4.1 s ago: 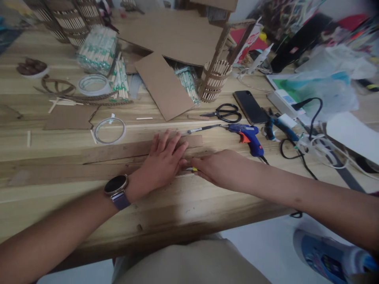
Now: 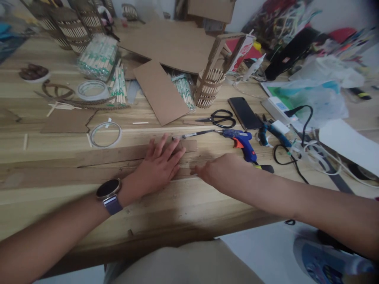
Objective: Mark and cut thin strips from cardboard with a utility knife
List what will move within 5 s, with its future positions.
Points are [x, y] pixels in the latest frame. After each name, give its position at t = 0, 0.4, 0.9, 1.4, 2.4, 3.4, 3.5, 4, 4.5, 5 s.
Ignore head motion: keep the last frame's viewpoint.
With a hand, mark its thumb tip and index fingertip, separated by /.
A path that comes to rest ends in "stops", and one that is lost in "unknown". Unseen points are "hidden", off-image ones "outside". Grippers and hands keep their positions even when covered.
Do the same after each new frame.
yellow and black utility knife: [197, 175] [199, 175] [202, 175] [200, 176] [208, 176] [218, 175] [219, 175] [228, 176] [227, 173] [225, 171]
left hand: [178, 165]/[183, 151] [186, 175]/[193, 160] [185, 177]/[195, 166] [186, 177]/[194, 168] [187, 177]/[197, 164] [186, 177]/[196, 165] [186, 177]/[196, 165] [186, 177]/[195, 164] [187, 177]/[196, 164] [195, 177]/[201, 161]

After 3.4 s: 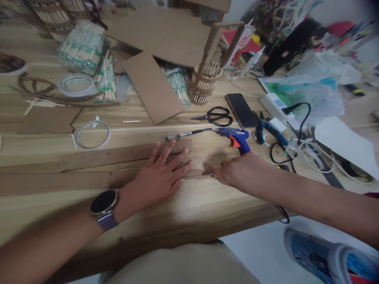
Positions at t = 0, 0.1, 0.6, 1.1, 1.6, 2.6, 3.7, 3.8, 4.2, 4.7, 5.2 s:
yellow and black utility knife: [214, 175] [215, 175] [224, 175] [223, 173] [221, 171] [192, 177] [236, 175] [237, 175] [254, 176] [188, 179] [184, 180]
left hand: [180, 178]/[191, 165] [181, 178]/[192, 165] [181, 178]/[190, 165] [181, 178]/[191, 164] [189, 178]/[196, 161] [169, 198]/[181, 179] [171, 200]/[183, 180] [170, 200]/[182, 180] [169, 199]/[181, 179] [161, 188]/[174, 179] [163, 190]/[175, 179]
right hand: [224, 169]/[211, 168] [225, 169]/[212, 169] [234, 169]/[224, 171] unknown

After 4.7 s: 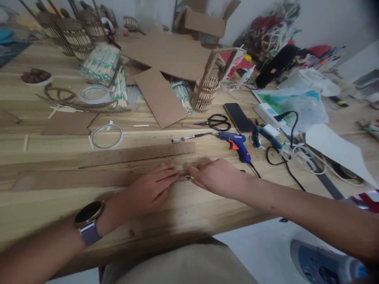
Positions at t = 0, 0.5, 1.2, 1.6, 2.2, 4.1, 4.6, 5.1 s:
yellow and black utility knife: [192, 178] [188, 179] [189, 179] [193, 179] [207, 174] [236, 174] [238, 175] [236, 168]
left hand: [168, 184]/[179, 178] [169, 187]/[180, 178] [169, 187]/[180, 177] [170, 188]/[181, 179] [170, 188]/[183, 179] [171, 188]/[183, 178] [171, 189]/[184, 178] [167, 179]/[186, 172]
right hand: [192, 177]/[194, 174] [195, 174]/[191, 174] [201, 173]/[194, 175] [202, 173]/[198, 174] [207, 175]/[208, 173] [237, 173]/[235, 173] [238, 175]/[234, 172] [233, 169]/[237, 170]

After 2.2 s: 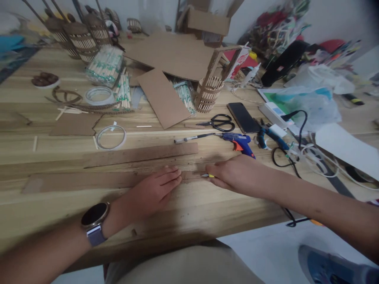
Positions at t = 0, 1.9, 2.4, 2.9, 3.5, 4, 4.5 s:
yellow and black utility knife: [210, 176] [240, 176] [242, 176] [240, 169] [182, 174] [174, 173] [170, 174]
long tapered cardboard strip: [116, 180] [117, 180] [117, 181] [119, 182] [130, 178] [126, 176] [126, 175]
left hand: [173, 189]/[185, 180] [173, 189]/[185, 179] [173, 190]/[186, 179] [169, 180]/[188, 173] [154, 177]/[159, 176] [155, 157]/[156, 142] [163, 169]/[163, 148]
right hand: [210, 176]/[211, 175] [241, 175]/[239, 175] [242, 177]/[238, 174] [237, 171]/[241, 171] [182, 176]/[186, 173] [175, 172]/[178, 171] [185, 173]/[177, 175]

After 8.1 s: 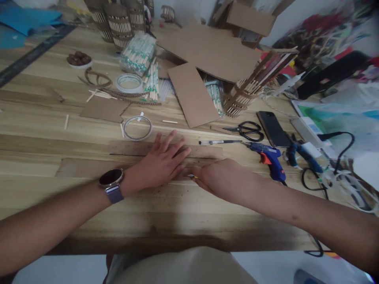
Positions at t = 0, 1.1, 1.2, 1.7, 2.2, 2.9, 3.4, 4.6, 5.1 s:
yellow and black utility knife: [195, 177] [216, 179] [216, 178] [220, 179] [232, 177] [223, 170] [194, 175] hidden hidden
long tapered cardboard strip: [147, 170] [145, 171] [145, 171] [145, 172] [145, 172] [169, 173] [167, 172] stops
left hand: [183, 166]/[189, 151] [181, 166]/[189, 151] [181, 166]/[190, 151] [181, 166]/[190, 152] [181, 166]/[191, 153] [169, 161]/[176, 149] [185, 168]/[189, 151] [184, 169]/[191, 154] [183, 168]/[191, 155]
right hand: [202, 175]/[197, 176] [229, 173]/[215, 174] [229, 173]/[218, 175] [232, 174]/[226, 177] [230, 178]/[232, 177] [219, 175]/[219, 166] [194, 176]/[193, 170] unknown

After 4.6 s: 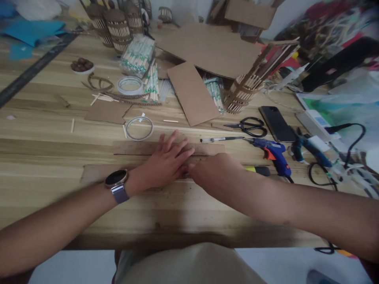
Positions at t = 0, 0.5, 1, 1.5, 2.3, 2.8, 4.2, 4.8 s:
yellow and black utility knife: hidden hidden hidden [207, 175] [197, 174] [193, 175] hidden [195, 175]
left hand: [186, 167]/[192, 152] [185, 167]/[193, 154] [184, 168]/[194, 158] [183, 169]/[191, 168] [186, 166]/[188, 162] stops

